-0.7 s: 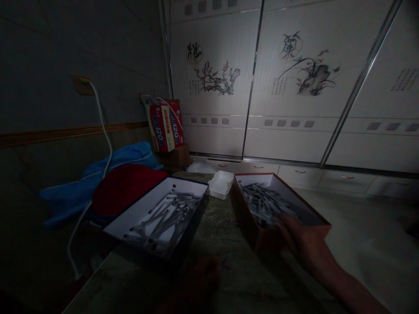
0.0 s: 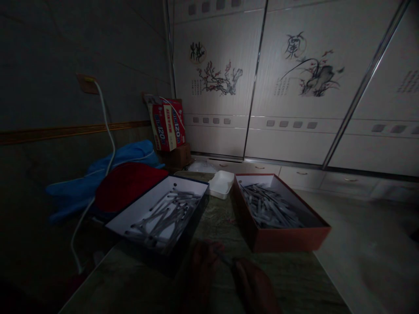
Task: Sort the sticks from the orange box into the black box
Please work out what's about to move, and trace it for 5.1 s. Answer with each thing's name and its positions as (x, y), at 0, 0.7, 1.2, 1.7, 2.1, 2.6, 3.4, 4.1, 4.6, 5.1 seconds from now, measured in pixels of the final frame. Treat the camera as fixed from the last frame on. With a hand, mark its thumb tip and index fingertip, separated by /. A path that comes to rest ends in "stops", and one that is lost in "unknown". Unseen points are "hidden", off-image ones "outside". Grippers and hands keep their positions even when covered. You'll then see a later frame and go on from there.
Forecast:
right hand: (236, 263)/(232, 275) (239, 267)/(236, 271) (243, 263)/(239, 274) (240, 267)/(236, 261) (242, 264)/(237, 265) (241, 265)/(238, 263) (242, 261)/(236, 264) (241, 263)/(237, 261) (242, 266)/(239, 276) (246, 253)/(244, 264)

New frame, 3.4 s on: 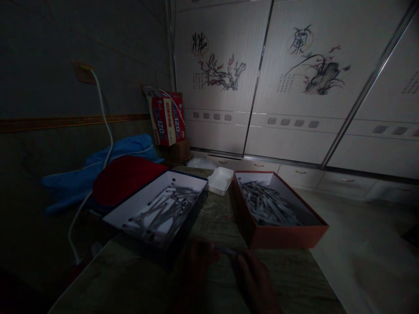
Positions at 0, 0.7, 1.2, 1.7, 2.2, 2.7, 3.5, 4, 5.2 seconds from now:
left hand: (213, 242)/(209, 245) (213, 242)/(209, 245) (211, 240)/(207, 242) (210, 241)/(206, 243) (214, 242)/(210, 244) (210, 238)/(209, 244) (220, 245)/(222, 254) (223, 252)/(222, 256) (173, 208)/(170, 208)
right hand: (239, 257)/(234, 260) (239, 259)/(234, 257) (240, 262)/(236, 271) (243, 249)/(242, 260) (235, 263)/(235, 277) (302, 265)/(296, 281) (277, 209)/(275, 219) (285, 209)/(284, 206) (230, 252)/(226, 261)

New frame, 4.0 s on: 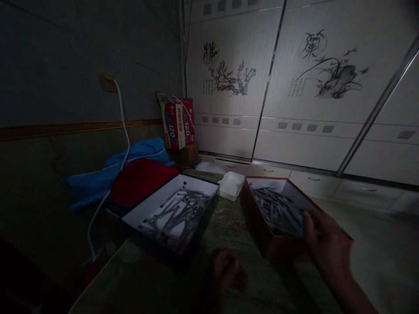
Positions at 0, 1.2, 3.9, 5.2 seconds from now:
left hand: (239, 259)/(237, 264) (186, 211)/(183, 211) (217, 250)/(225, 244) (224, 250)/(224, 251)
right hand: (306, 218)/(303, 215) (245, 260)/(241, 269) (249, 269)/(244, 281) (252, 270)/(245, 276)

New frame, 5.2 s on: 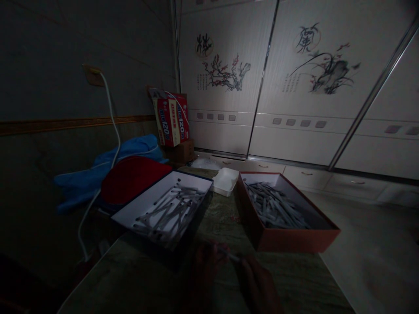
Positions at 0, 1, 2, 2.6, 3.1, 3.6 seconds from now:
gray wrapped stick: (232, 256) (231, 255) (220, 251) (266, 215) hidden hidden
left hand: (216, 245)/(216, 246) (212, 246)/(212, 244) (219, 255)/(214, 250) (230, 260)/(231, 262) (179, 214)/(184, 212) (175, 219)/(175, 216)
right hand: (243, 263)/(237, 269) (260, 263)/(257, 275) (234, 256)/(228, 254) (265, 219)/(263, 209) (239, 256)/(235, 255) (239, 254)/(235, 252)

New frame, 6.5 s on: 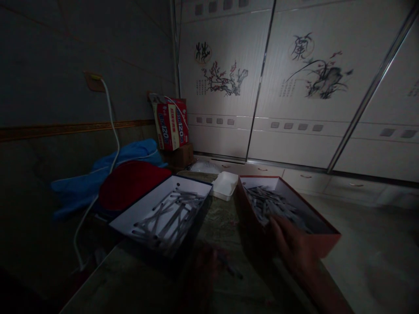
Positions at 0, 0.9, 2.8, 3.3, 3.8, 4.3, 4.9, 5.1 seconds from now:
gray wrapped stick: (226, 264) (229, 261) (233, 244) (233, 244) (234, 245) (234, 253) (234, 263) (232, 262)
right hand: (270, 223)/(263, 219) (241, 268)/(239, 278) (252, 257)/(248, 272) stops

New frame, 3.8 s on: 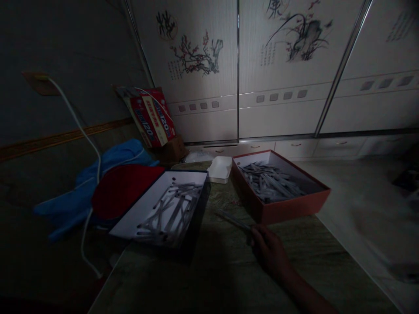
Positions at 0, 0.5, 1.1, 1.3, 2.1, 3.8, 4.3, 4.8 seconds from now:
gray wrapped stick: (236, 222) (237, 229) (238, 238) (236, 238) (235, 237) hidden (238, 240) hidden

